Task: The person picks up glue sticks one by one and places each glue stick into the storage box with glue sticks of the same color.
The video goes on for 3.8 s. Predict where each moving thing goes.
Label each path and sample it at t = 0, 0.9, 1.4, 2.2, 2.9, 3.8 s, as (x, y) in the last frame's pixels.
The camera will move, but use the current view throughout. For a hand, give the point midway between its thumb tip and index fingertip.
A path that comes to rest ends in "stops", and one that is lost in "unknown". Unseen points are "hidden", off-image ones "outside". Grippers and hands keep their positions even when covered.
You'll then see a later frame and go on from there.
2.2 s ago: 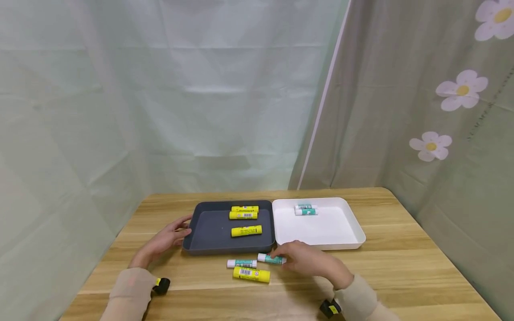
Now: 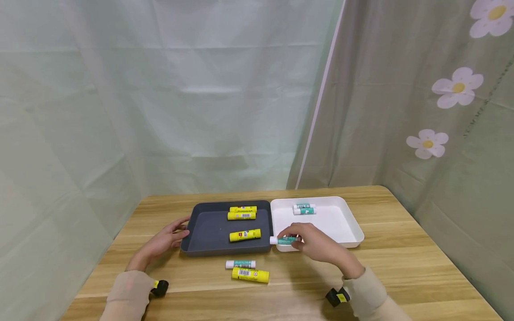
green and white glue stick: (284, 240) (300, 226) (308, 224) (313, 222) (315, 214) (311, 210)
right hand: (277, 243) (294, 229) (300, 226) (305, 224) (309, 216) (307, 209)

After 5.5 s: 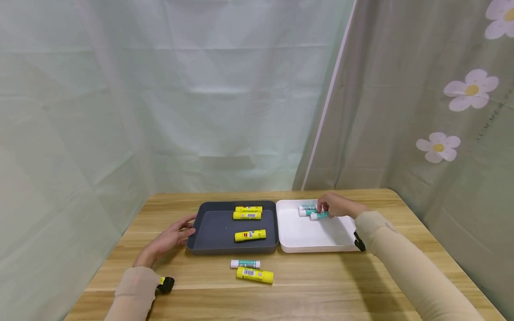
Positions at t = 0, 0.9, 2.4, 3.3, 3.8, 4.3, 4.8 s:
right hand: (318, 215) (318, 213) (289, 220) (267, 243) (262, 258) (259, 269) (253, 272)

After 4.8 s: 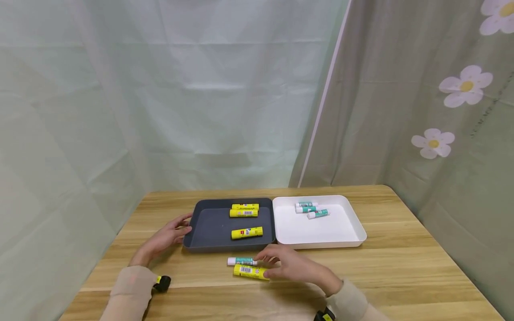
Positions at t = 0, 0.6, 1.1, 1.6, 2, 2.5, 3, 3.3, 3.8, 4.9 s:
yellow glue stick: (252, 272) (252, 272) (252, 271) (256, 273) (261, 275) (262, 275) (264, 269) (265, 266) (265, 261) (265, 246)
right hand: (250, 270) (248, 276) (249, 275) (253, 276) (260, 275) (256, 278) (257, 272) (257, 267) (257, 264) (257, 248)

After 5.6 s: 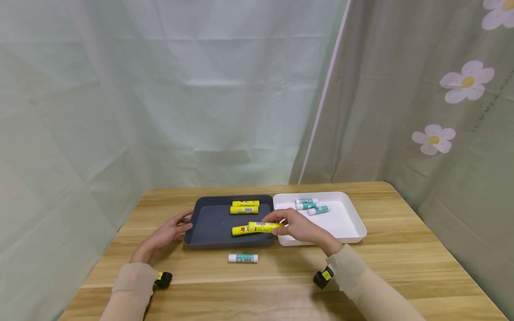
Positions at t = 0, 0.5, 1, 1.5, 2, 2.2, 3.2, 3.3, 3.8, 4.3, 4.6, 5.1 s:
yellow glue stick: (266, 227) (264, 220) (259, 214) (255, 211) (254, 209) (252, 208) (247, 206) (247, 206) (243, 210) (244, 214) (244, 214) (247, 217)
right hand: (257, 229) (255, 221) (250, 215) (248, 211) (246, 208) (244, 207) (239, 206) (239, 206) (237, 209) (238, 215) (239, 215) (243, 211)

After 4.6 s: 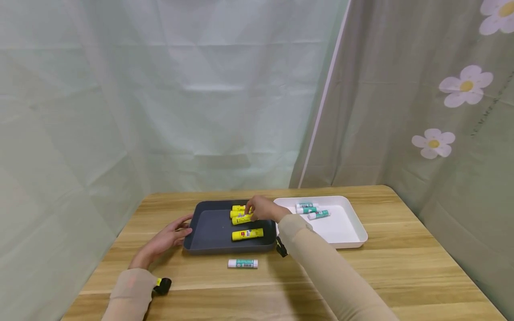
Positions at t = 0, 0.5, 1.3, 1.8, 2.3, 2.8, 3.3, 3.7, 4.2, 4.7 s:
right hand: (239, 219) (243, 215) (248, 211) (249, 213) (249, 219) (244, 231) (242, 241) (241, 248) (239, 254) (236, 265)

